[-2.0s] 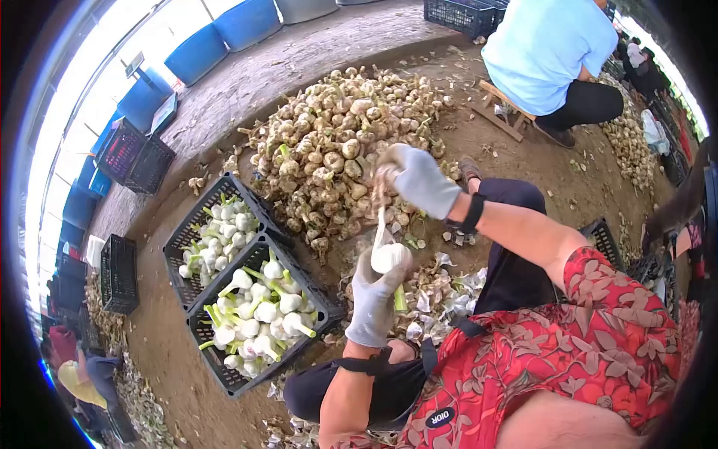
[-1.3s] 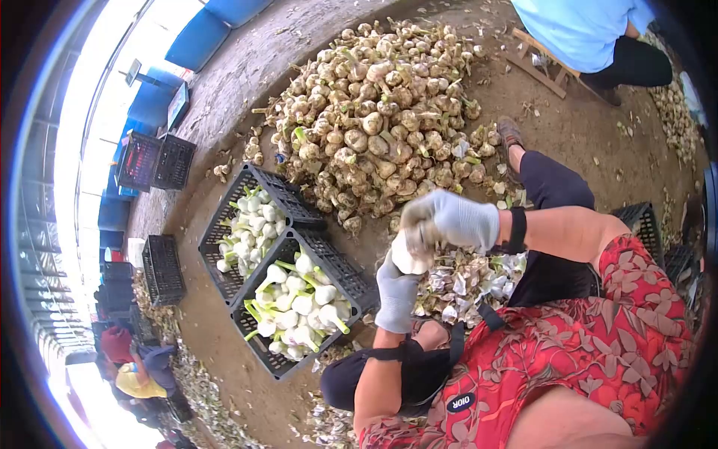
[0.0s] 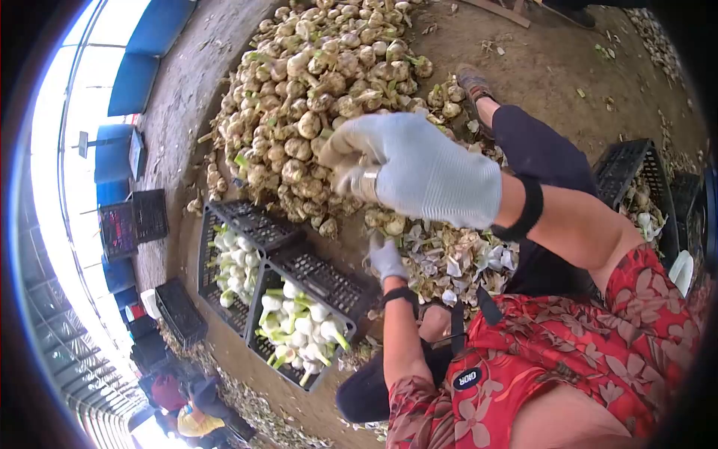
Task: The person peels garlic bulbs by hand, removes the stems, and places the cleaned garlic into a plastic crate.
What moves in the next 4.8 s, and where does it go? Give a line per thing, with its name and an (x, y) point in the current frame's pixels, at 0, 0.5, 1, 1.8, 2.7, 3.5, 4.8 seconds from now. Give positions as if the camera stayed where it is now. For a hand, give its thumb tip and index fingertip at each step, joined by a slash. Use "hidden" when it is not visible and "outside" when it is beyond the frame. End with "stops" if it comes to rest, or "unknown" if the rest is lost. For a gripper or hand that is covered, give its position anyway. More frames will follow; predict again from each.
garlic bulb with green stem: hidden (384, 235) (389, 327) (384, 332) (397, 325) (418, 317) hidden
left hand: (388, 237)/(376, 228) (400, 227)/(379, 219) (413, 315)/(366, 316) (370, 347)/(360, 301) (400, 336)/(394, 318) (410, 343)/(410, 292) (352, 285)/(344, 280)
right hand: (348, 175)/(334, 157) (360, 220)/(352, 191) (377, 323)/(382, 306) (387, 311)/(371, 303) (377, 265)/(361, 253) (412, 301)/(396, 292) (387, 270)/(363, 253)

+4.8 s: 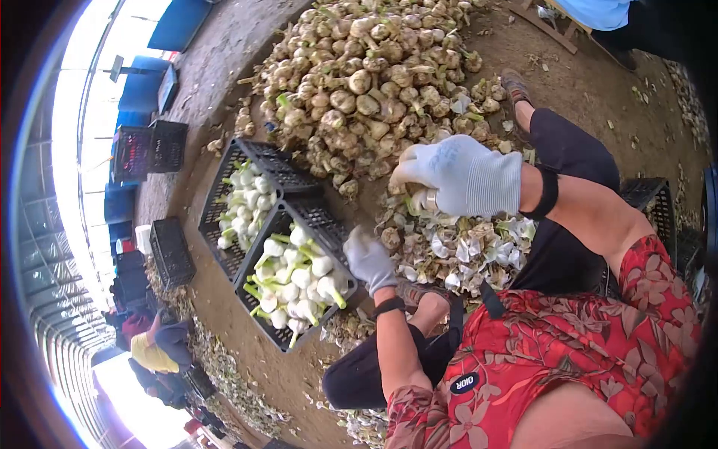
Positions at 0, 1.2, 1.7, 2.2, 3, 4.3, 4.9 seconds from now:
garlic bulb with short stem: (390, 238) (403, 271) (409, 270) (399, 264) (392, 260) (433, 286) (426, 270)
left hand: (363, 240)/(356, 233) (432, 268)/(367, 257) (428, 282)/(372, 251) (417, 265)/(375, 256) (371, 269)/(398, 247) (440, 298)/(430, 263) (413, 275)/(420, 243)
right hand: (421, 202)/(401, 182) (395, 265)/(394, 248) (421, 249)/(403, 246) (419, 236)/(410, 226) (419, 278)/(401, 278) (439, 271)/(425, 268) (420, 251)/(414, 250)

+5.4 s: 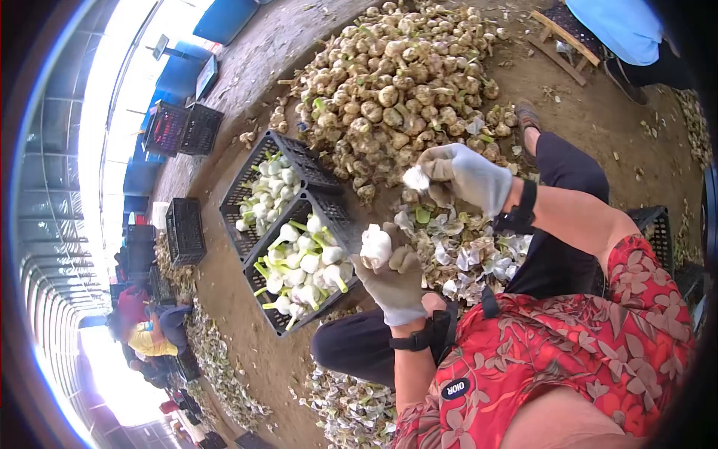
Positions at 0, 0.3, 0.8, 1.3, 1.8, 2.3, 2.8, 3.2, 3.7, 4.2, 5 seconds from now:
garlic bulb with short stem: (376, 247) (381, 249) (387, 241) (391, 244) (395, 242) (385, 246) (382, 259) (400, 259) (384, 241) hidden hidden
left hand: (351, 257)/(379, 230) (352, 257)/(366, 236) (365, 249)/(374, 228) (371, 253)/(379, 227) (380, 252)/(374, 231) (375, 257)/(363, 236) (352, 266)/(382, 238) (372, 257)/(403, 222) (359, 241)/(376, 229) (394, 156)/(391, 151) (413, 194)/(424, 191)
right hand: (426, 183)/(418, 188) (422, 243)/(403, 226) (395, 242)/(390, 225) (403, 236)/(394, 228) (403, 242)/(403, 236) (407, 245)/(392, 233) (412, 213)/(398, 204) (404, 227)/(399, 226) (451, 274)/(430, 274) (526, 45)/(511, 48) (440, 187)/(435, 167)

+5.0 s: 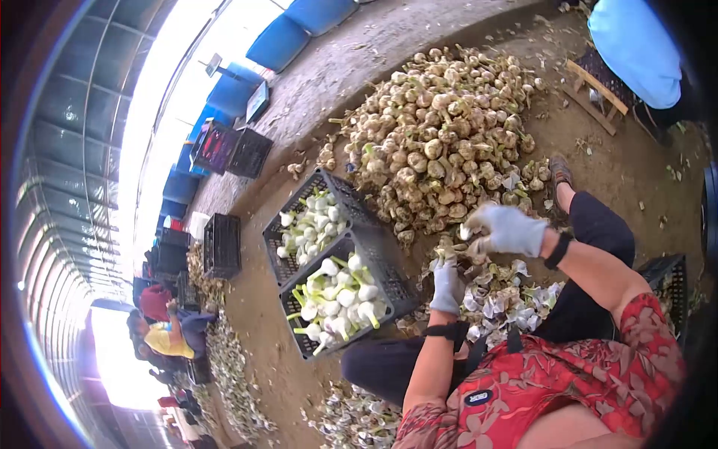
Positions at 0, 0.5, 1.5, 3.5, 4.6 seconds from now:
small garlic bulb with long green stem: (443, 257) (447, 303) (449, 301) (454, 300) (416, 268)
left hand: (450, 245)/(460, 243) (461, 305)/(437, 286) (434, 305)/(450, 292) (439, 314)/(446, 293) (403, 254)/(418, 248)
right hand: (474, 243)/(471, 223) (446, 290)/(444, 291) (467, 301)/(457, 291) (468, 305)/(469, 297) (427, 280)/(432, 266)

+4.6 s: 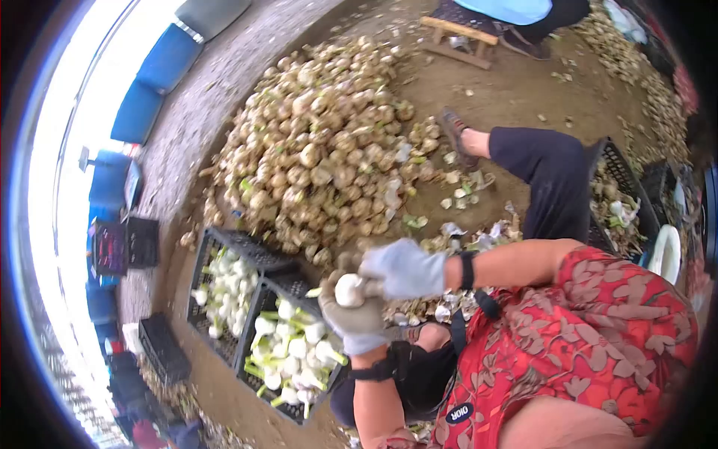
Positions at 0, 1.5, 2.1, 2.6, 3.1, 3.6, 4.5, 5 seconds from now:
small garlic bulb with long green stem: (349, 290) (374, 320) (372, 323) (386, 325) (406, 333) (399, 340) (388, 329) (386, 332)
large garlic bulb with green stem: hidden (364, 301) (350, 288) (362, 297) (393, 299) (392, 300) (363, 311) (363, 313)
left hand: (327, 281)/(340, 267) (382, 300)/(340, 289) (317, 314)/(350, 281) (352, 319)/(368, 285) (388, 313)/(397, 292) (382, 321)/(386, 287) (340, 322)/(368, 293) (327, 327)/(360, 290)
right hand: (368, 296)/(365, 278) (364, 289)/(354, 283) (376, 279)/(366, 277) (395, 281)/(388, 281) (385, 211)/(374, 213) (399, 283)/(395, 279) (388, 322)/(379, 316) (413, 287)/(412, 286)

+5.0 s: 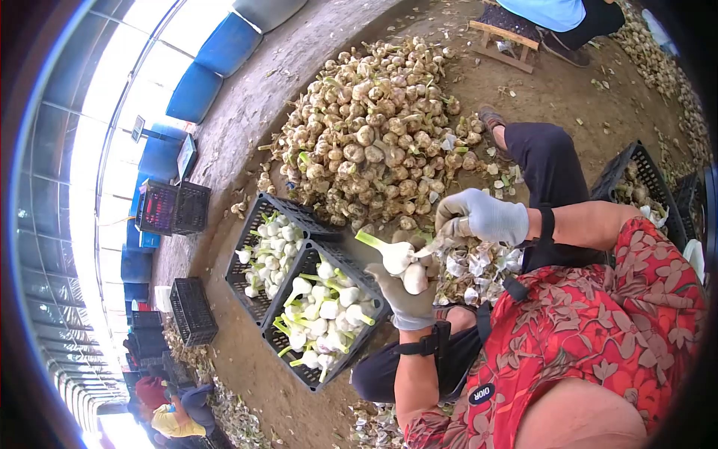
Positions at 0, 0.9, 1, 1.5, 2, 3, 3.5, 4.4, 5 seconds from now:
large garlic bulb with green stem: (397, 257) (268, 261) (276, 249) hidden hidden hidden hidden hidden hidden
garlic bulb with thick stem: hidden hidden hidden hidden (421, 244) (441, 265) (444, 268) (435, 268) (449, 263)
left hand: (363, 265)/(397, 237) (256, 272)/(268, 248) (271, 254)/(285, 238) (409, 227)/(403, 224) (420, 245)/(409, 239) (446, 276)/(419, 258) (443, 276)/(420, 262) (430, 276)/(418, 260) (424, 281)/(439, 250)
right hand: (443, 232)/(442, 233) (402, 130)/(403, 140) (404, 108)/(402, 116) (417, 97)/(414, 106) (426, 213)/(439, 206) (448, 247)/(430, 244) (456, 254)/(431, 243) (440, 257)/(434, 258) (449, 237)/(441, 242)

